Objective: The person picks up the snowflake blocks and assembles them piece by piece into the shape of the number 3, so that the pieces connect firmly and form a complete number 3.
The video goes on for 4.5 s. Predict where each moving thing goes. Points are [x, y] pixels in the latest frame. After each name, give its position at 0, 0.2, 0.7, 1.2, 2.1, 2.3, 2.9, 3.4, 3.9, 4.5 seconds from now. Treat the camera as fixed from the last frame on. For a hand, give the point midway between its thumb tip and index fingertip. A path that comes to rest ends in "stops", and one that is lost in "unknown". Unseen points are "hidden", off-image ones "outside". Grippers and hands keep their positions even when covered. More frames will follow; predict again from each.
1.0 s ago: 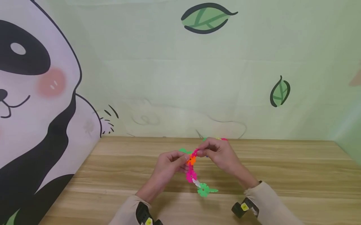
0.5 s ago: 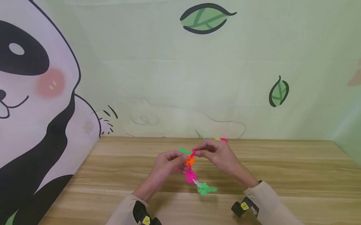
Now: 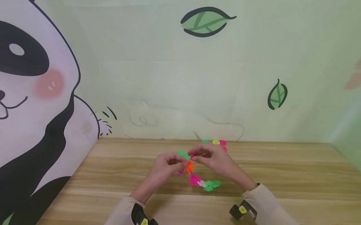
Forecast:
green snowflake block: [181, 153] [181, 153] [181, 153] [181, 153] [192, 157] [192, 156] [192, 155] [193, 150] stops
right hand: [187, 153] [187, 153] [188, 144] [183, 150] [193, 153] [189, 152] [189, 152] [191, 144] [191, 144] [189, 148]

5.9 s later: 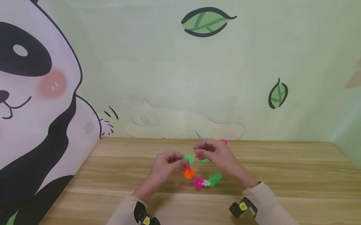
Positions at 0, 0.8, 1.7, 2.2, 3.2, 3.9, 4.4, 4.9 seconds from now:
multicolored snowflake block chain: [199, 183] [198, 184] [199, 186] [199, 189] [199, 191] [198, 190] [202, 192] [206, 189]
pink snowflake block: [190, 167] [189, 168] [190, 168] [190, 169] [188, 169] [187, 169] [191, 172] [193, 175]
green snowflake block: [190, 159] [189, 160] [190, 161] [191, 161] [189, 161] [188, 160] [191, 163] [191, 168]
orange snowflake block: hidden [213, 155] [209, 154] [199, 152] [195, 154] [193, 154] [194, 155] [193, 159]
right hand: [191, 148] [209, 149] [206, 149] [198, 148] [194, 151] [193, 151] [192, 152] [191, 153]

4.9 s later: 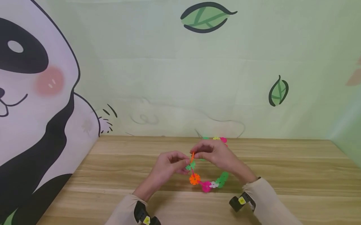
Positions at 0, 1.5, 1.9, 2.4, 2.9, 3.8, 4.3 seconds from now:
orange snowflake block: hidden [221, 153] [204, 146] [198, 149] [196, 150] stops
right hand: [190, 151] [216, 150] [203, 142] [196, 143] [195, 145] [194, 147] [193, 148]

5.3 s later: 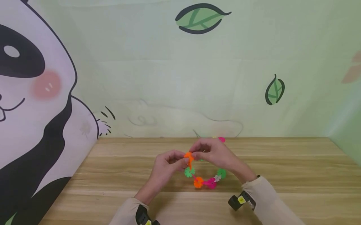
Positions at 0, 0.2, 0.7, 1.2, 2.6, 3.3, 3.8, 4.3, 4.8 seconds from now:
multicolored snowflake block chain: [211, 183] [211, 183] [211, 184] [211, 185] [211, 191] [213, 193] [213, 195] [212, 196] [216, 186]
orange snowflake block: [189, 157] [188, 157] [189, 158] [189, 158] [189, 158] [189, 159] [188, 158] [188, 159] [191, 165]
pink snowflake block: hidden hidden [222, 146] [222, 145] [201, 147] [194, 152] [193, 153] [193, 154] [193, 156]
right hand: [188, 152] [189, 151] [211, 134] [217, 141] [199, 145] [194, 149] [192, 150] stops

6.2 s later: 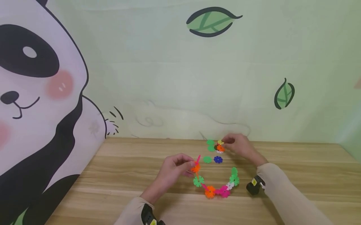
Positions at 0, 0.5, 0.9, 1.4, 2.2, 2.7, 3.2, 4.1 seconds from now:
multicolored snowflake block chain: [224, 191] [223, 193] [220, 193] [218, 193] [218, 195] [217, 196] [215, 196] [207, 196]
pink snowflake block: [204, 186] [204, 188] [202, 186] [199, 185] [200, 187] [198, 187] [196, 187] [191, 183]
green snowflake block: [199, 181] [198, 182] [196, 180] [194, 179] [194, 180] [193, 180] [191, 180] [187, 176]
orange snowflake block: [197, 174] [196, 176] [194, 174] [194, 173] [194, 173] [193, 172] [191, 172] [188, 168]
orange snowflake block: [195, 167] [195, 168] [194, 166] [194, 165] [194, 165] [193, 165] [192, 165] [191, 161]
orange snowflake block: [221, 148] [220, 148] [219, 146] [209, 146] [203, 150] [201, 151] stops
right hand: [217, 142] [216, 146] [217, 143] [207, 142] [202, 146] [201, 146] [199, 149] [200, 150]

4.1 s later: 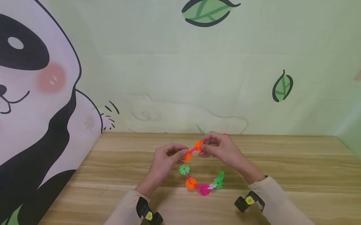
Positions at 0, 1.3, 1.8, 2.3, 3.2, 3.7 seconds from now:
multicolored snowflake block chain: [204, 189] [198, 182] [189, 178] [189, 180] [186, 185] [185, 193]
pink snowflake block: [188, 177] [185, 168] [178, 164] [179, 165] [180, 168] [180, 172]
green snowflake block: [184, 169] [183, 161] [178, 158] [179, 159] [183, 162] [185, 165]
orange snowflake block: [186, 162] [185, 154] [181, 152] [183, 153] [188, 157] [190, 160]
orange snowflake block: [188, 154] [188, 147] [185, 145] [186, 146] [193, 151] [196, 155]
pink snowflake block: [192, 151] [195, 145] [193, 144] [194, 144] [201, 154] [205, 159]
orange snowflake block: [199, 146] [202, 142] [200, 143] [201, 143] [210, 154] [213, 162]
brown snowflake block: [214, 141] [214, 141] [214, 141] [214, 141] [216, 141] [206, 142]
right hand: [197, 144] [200, 140] [200, 141] [217, 132] [211, 140] [204, 137]

